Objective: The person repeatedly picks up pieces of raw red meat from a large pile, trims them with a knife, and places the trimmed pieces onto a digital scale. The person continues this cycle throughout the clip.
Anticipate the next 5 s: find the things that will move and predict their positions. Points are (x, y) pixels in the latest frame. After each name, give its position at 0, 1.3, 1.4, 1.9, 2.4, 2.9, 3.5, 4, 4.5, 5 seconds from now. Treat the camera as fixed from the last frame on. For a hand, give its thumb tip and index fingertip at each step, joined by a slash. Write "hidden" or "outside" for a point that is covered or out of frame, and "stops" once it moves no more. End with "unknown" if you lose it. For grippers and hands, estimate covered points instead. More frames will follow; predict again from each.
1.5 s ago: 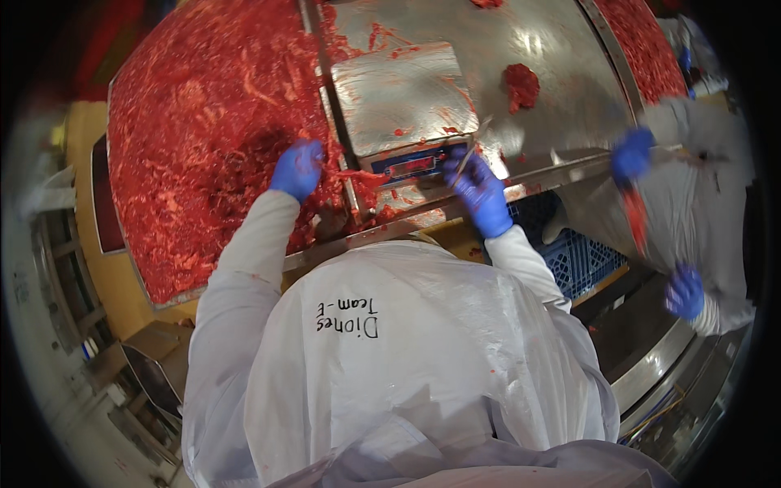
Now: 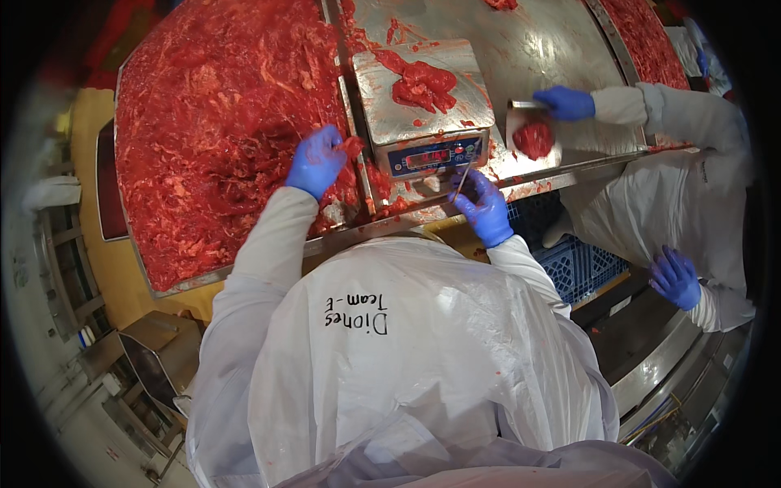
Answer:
metal scissors: (464, 179) (426, 143) (423, 142) (409, 145) (492, 144) (507, 72) (536, 144) (508, 138) (502, 161) (471, 146)
raw red meat portion: (423, 87) (425, 90) (424, 91) (422, 89) (422, 89) (431, 94) (525, 121) (530, 101) hidden hidden
raw red meat portion: hidden hidden hidden hidden hidden hidden hidden (382, 80) (438, 92) (438, 92)
left hand: (338, 155)/(334, 146) (389, 132)/(391, 122) (388, 133)/(391, 124) (355, 151)/(359, 144) (319, 97)/(307, 62) (391, 120)/(379, 65) (369, 106)/(363, 68) (371, 104)/(379, 77) (300, 161)/(300, 155) (397, 93)/(395, 64)
right hand: (452, 196)/(458, 172) (444, 156)/(421, 172) (438, 151)/(418, 164) (408, 168)/(399, 165) (485, 173)/(479, 160) (466, 95)/(475, 77) (565, 135)/(542, 123) (481, 149)/(493, 121) (474, 181)/(485, 145) (455, 161)/(455, 139)

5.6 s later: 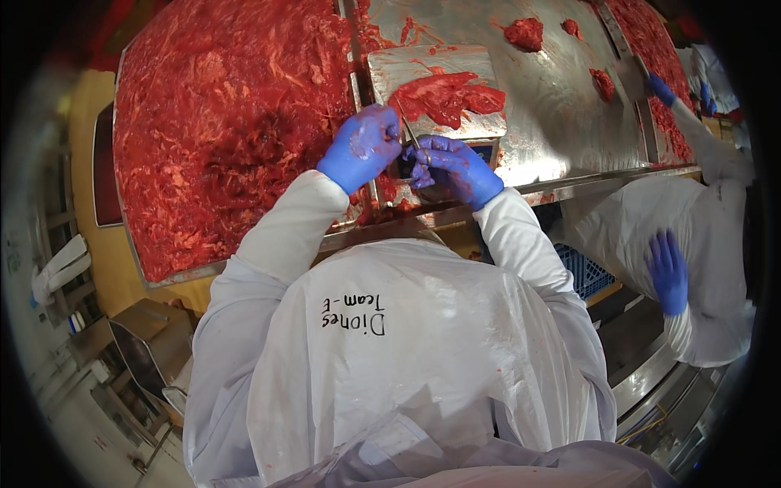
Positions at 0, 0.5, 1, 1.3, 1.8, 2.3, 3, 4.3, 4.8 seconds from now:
metal scissors: (415, 143) (419, 129) (531, 139) (489, 93) (492, 148) (480, 157) (510, 169) (492, 145) (438, 143)
left hand: (388, 139)/(385, 131) (364, 158)/(362, 150) (313, 114)/(298, 85) (401, 111)/(399, 75) (372, 167)/(373, 166) (378, 184)/(380, 169) (314, 140)/(315, 127) (383, 124)/(383, 108) (408, 135)/(409, 124)
right hand: (424, 151)/(412, 159) (421, 135)/(412, 143) (507, 142)/(521, 129) (461, 116)/(476, 84) (472, 179)/(473, 152) (467, 188)/(466, 165) (493, 184)/(492, 172) (477, 165)/(478, 149) (449, 175)/(444, 163)

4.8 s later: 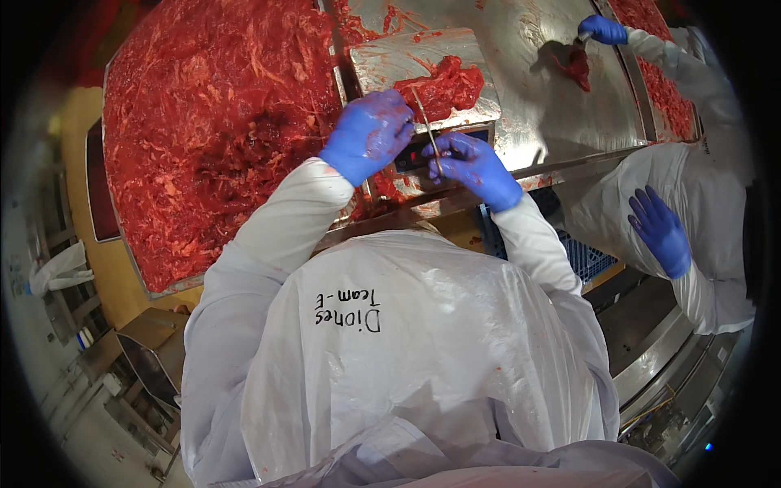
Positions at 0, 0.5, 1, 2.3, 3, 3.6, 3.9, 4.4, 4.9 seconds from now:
metal scissors: (430, 132) (405, 134) (513, 89) (412, 127) (417, 112) (484, 136) (454, 125) (464, 169) (497, 120)
raw red meat portion: (442, 90) (445, 89) (537, 83) (603, 90) (603, 90) (603, 90) hidden hidden hidden
raw red meat portion: hidden hidden hidden (423, 88) (435, 87) (435, 87) (438, 102) stops
left hand: (398, 126)/(399, 115) (363, 126)/(367, 114) (256, 170)/(227, 151) (374, 122)/(374, 113) (349, 168)/(344, 161) (358, 75)/(365, 34) (358, 115)/(365, 90) (329, 178)/(328, 174) (337, 123)/(332, 105)
right hand: (443, 164)/(437, 152) (408, 172)/(396, 160) (503, 85)/(503, 80) (415, 164)/(411, 155) (421, 122)/(410, 123) (480, 147)/(475, 136) (448, 158)/(444, 142) (465, 186)/(459, 172) (495, 125)/(496, 116)

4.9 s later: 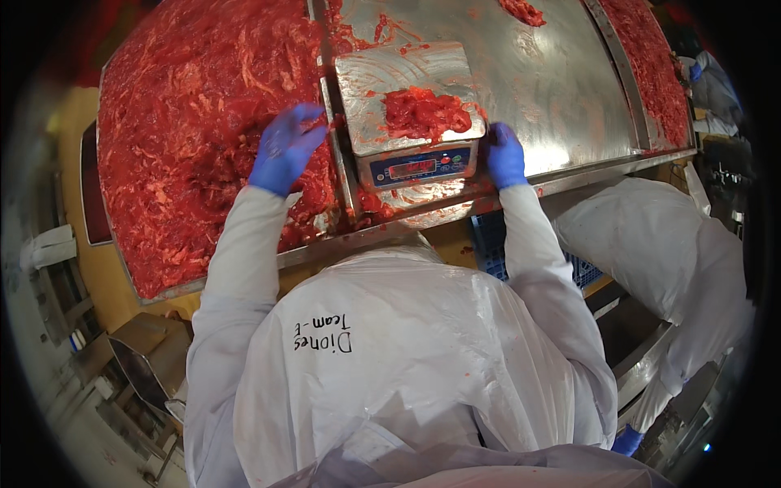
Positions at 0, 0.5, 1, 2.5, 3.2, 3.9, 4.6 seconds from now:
metal scissors: (488, 131) (500, 87) (441, 85) (445, 198) (422, 153) (389, 212) (402, 199)
raw red meat portion: (426, 113) (426, 113) (418, 98) (519, 73) stops
raw red meat portion: hidden hidden hidden (419, 96) (427, 100) (551, 160) (551, 160)
left hand: (325, 133)/(320, 115) (319, 147)/(315, 126) (402, 118)/(403, 52) (359, 103)/(361, 66) (344, 147)/(342, 137) (276, 170)/(273, 158) (337, 105)/(335, 68)
right hand: (486, 136)/(488, 127) (483, 96)/(492, 84) (426, 103)/(459, 75) (435, 212)/(445, 188) (429, 183)/(417, 184) (405, 234)/(398, 228) (365, 186)/(361, 155)

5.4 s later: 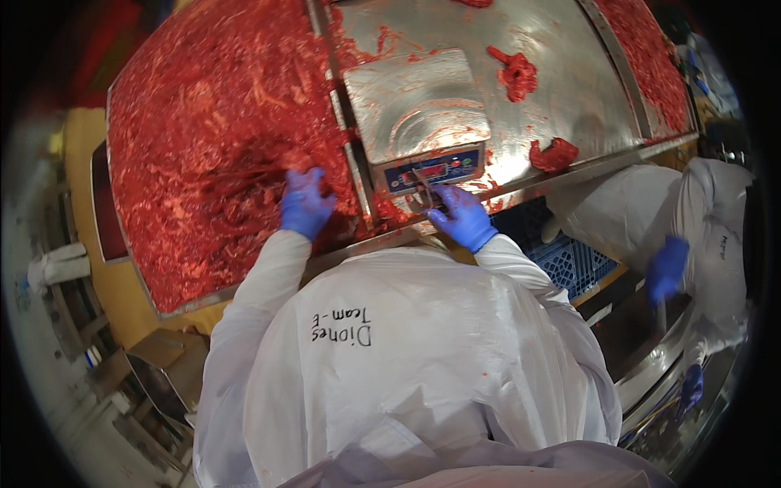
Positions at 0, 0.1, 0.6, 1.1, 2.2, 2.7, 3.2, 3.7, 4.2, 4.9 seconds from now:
metal scissors: (426, 189) (425, 190) (426, 187) (526, 144) (435, 177) (424, 186) (431, 191) (477, 174) (427, 148) (404, 142)
raw red meat portion: (299, 165) (306, 165) (444, 96) (538, 157) (538, 157) (538, 157) (538, 157) hidden hidden hidden
raw red meat portion: hidden hidden hidden hidden (270, 153) (437, 108) (406, 114) (403, 110) (421, 115) (416, 112)
left hand: (324, 191)/(314, 172) (328, 188)/(325, 175) (438, 118)/(447, 103) (316, 124)/(312, 99) (269, 159)/(270, 151) (398, 107)/(401, 87) (361, 137)/(364, 121) (311, 113)/(299, 82) (380, 141)/(379, 127) (374, 146)/(374, 140)
right hand: (429, 214)/(430, 187) (430, 213)/(431, 187) (431, 213)/(435, 190) (505, 146)/(513, 131) (431, 185)/(443, 149) (427, 214)/(432, 186) (430, 212)/(436, 186) (470, 184)/(467, 169) (438, 183)/(430, 171) (414, 155)/(403, 159)

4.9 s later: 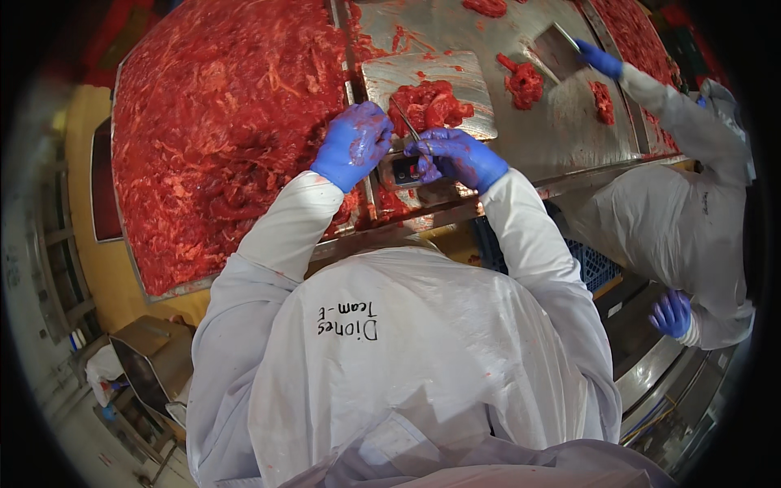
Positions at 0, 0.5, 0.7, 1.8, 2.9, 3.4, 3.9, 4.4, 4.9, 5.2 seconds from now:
metal scissors: (414, 134) (408, 176) (414, 206) (436, 148) (385, 199) (406, 142) (403, 153) (393, 144) (517, 88) (498, 165)
raw red meat portion: (428, 106) (427, 101) (427, 101) (427, 101) (427, 101) (427, 101) (427, 101) (427, 101) (538, 128) (544, 139)
left hand: (384, 137)/(384, 132) (342, 157)/(344, 149) (316, 170)/(317, 155) (371, 137)/(376, 124) (321, 155)/(321, 139) (322, 163)/(321, 147) (343, 149)/(340, 133) (352, 172)/(352, 168) (229, 160)/(217, 149) (259, 182)/(245, 173)
right hand: (423, 147)/(411, 151) (415, 194)/(404, 188) (428, 231)/(417, 222) (444, 169)/(436, 165) (395, 208)/(385, 204) (408, 162)/(397, 164) (410, 169)/(395, 183) (387, 162)/(378, 148) (492, 93)/(515, 84) (472, 183)/(487, 163)

